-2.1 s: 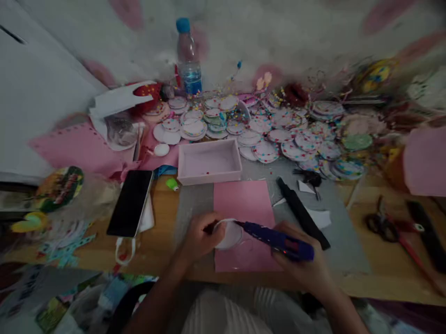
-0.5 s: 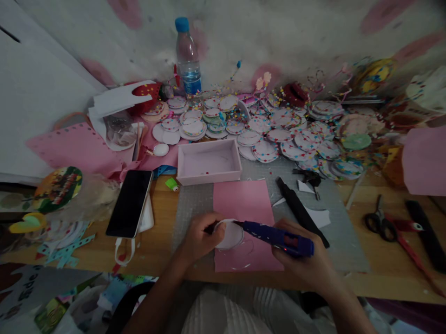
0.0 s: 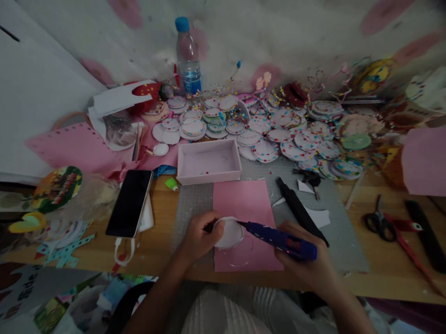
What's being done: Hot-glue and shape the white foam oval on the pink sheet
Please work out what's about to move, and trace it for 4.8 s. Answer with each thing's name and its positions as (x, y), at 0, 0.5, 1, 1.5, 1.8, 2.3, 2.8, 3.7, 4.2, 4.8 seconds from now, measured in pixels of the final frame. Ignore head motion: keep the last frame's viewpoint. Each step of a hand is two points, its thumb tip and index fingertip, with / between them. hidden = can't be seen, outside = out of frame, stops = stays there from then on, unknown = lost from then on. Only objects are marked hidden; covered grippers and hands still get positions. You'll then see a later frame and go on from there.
blue hot glue gun: (283, 242) (273, 253) (269, 250) (270, 249) (269, 248) (273, 247) (278, 246) (284, 247) (281, 246) (279, 247)
right hand: (279, 245)/(276, 246) (272, 251)/(267, 249) (271, 250)/(265, 247) (270, 250)/(265, 246) (269, 248)/(265, 246) (270, 250)/(270, 246) (274, 248)/(273, 247) (277, 247)/(275, 249) (275, 246)/(274, 246) (273, 248)/(271, 246)

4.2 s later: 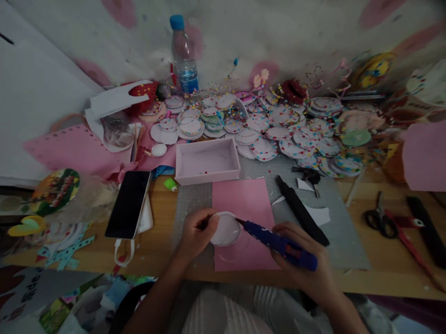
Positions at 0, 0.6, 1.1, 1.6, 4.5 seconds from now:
blue hot glue gun: (280, 245) (279, 246) (286, 239) (305, 227) hidden
white foam oval: (224, 229) (226, 229) (228, 227) (227, 216) (219, 222)
left hand: (217, 216)/(221, 221) (218, 216)/(222, 221) (220, 213)/(223, 217) (216, 206)/(217, 210) (226, 249)/(219, 203)
right hand: (275, 245)/(273, 246) (272, 247)/(271, 245) (276, 240)/(273, 238) (292, 229)/(285, 231) unknown

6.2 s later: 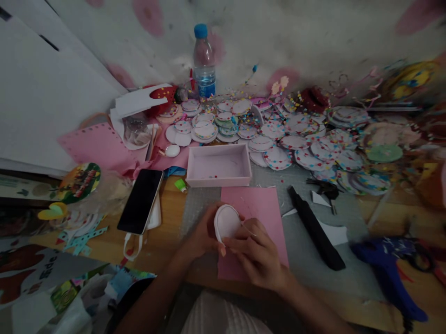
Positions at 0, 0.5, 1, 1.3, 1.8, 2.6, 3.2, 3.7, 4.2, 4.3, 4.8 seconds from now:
white foam oval: (227, 224) (227, 223) (227, 224) (228, 223) (228, 223) (233, 230) (237, 244) (238, 246) (237, 248) stops
left hand: (223, 259)/(231, 209) (225, 260)/(230, 209) (228, 263)/(228, 208) (229, 258)/(229, 207) (229, 259)/(227, 208) (233, 260)/(234, 209) (247, 298)/(237, 222) (250, 304)/(238, 224) (249, 303)/(238, 225) (249, 304)/(238, 225) (250, 308)/(245, 225)
right hand: (237, 247)/(225, 243) (236, 247)/(223, 237) (239, 248)/(224, 242) (240, 247)/(226, 243) (240, 246)/(225, 241) (259, 244)/(257, 234) (250, 274)/(239, 265) (250, 278)/(238, 271) (249, 279)/(239, 276) stops

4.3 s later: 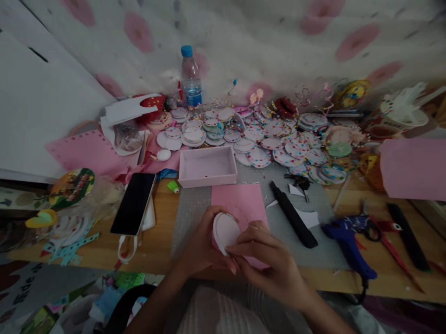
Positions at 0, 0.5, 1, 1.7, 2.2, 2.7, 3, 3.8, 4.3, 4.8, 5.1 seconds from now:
white foam oval: (226, 233) (228, 234) (226, 232) (233, 226) (234, 220) (235, 222) stops
left hand: (238, 276)/(227, 215) (239, 280)/(233, 215) (236, 272)/(230, 211) (230, 263)/(219, 203) (222, 205)/(226, 198) (231, 207)/(227, 207) (235, 209)/(230, 212) (232, 211)/(230, 217) (228, 211)/(224, 216) (227, 216)/(225, 214) (225, 215)/(223, 219)
right hand: (237, 257)/(228, 253) (238, 257)/(226, 254) (237, 255)/(224, 249) (246, 224)/(244, 229) (251, 220)/(252, 217) (243, 217)/(250, 228) (244, 216)/(249, 229) (243, 216)/(248, 229) (242, 218)/(250, 232) (241, 215)/(245, 217) (239, 214)/(244, 221)

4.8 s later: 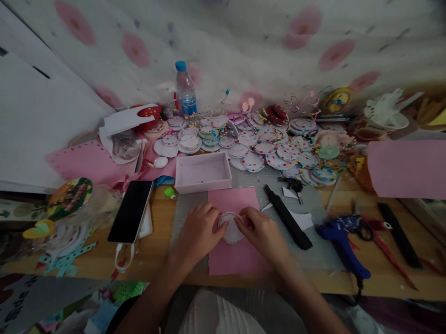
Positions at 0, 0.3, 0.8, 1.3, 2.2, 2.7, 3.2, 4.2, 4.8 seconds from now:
white foam oval: (231, 228) (231, 229) (232, 231) (233, 231) (234, 233) (231, 233) (235, 232) (229, 234) (221, 243)
left hand: (223, 221)/(221, 219) (221, 219)/(219, 224) (223, 218)/(223, 226) (223, 220)/(223, 228) (234, 222)/(237, 227) (227, 216)/(233, 221) (227, 227)/(227, 230) (224, 222)/(221, 234) (227, 263)/(222, 217)
right hand: (237, 219)/(241, 221) (235, 218)/(240, 225) (236, 217)/(243, 229) (241, 217)/(244, 224) (250, 237)/(246, 238) (245, 232)/(245, 232) (242, 222)/(243, 221) (234, 218)/(237, 230) (237, 218)/(241, 225)

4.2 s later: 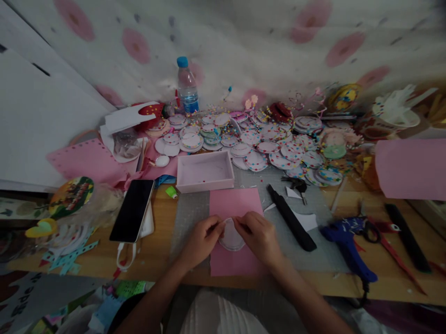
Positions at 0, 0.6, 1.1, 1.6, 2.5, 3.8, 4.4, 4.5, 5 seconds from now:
white foam oval: (232, 235) (224, 244) (226, 242) (221, 234) (223, 239) (221, 239) (229, 235) (237, 230) (233, 228)
left hand: (226, 222)/(224, 235) (230, 265)/(224, 217) (234, 251)/(232, 222) (239, 248)/(230, 216) (241, 264)/(232, 223) (232, 254)/(230, 221) (234, 238)/(231, 216) (234, 240)/(230, 213) (224, 223)/(239, 221)
right hand: (237, 219)/(239, 230) (240, 218)/(244, 226) (237, 220)/(239, 228) (232, 235)/(228, 216) (232, 225)/(232, 225) (233, 244)/(232, 225) (245, 218)/(239, 215) (246, 215)/(239, 213) (249, 223)/(240, 220)

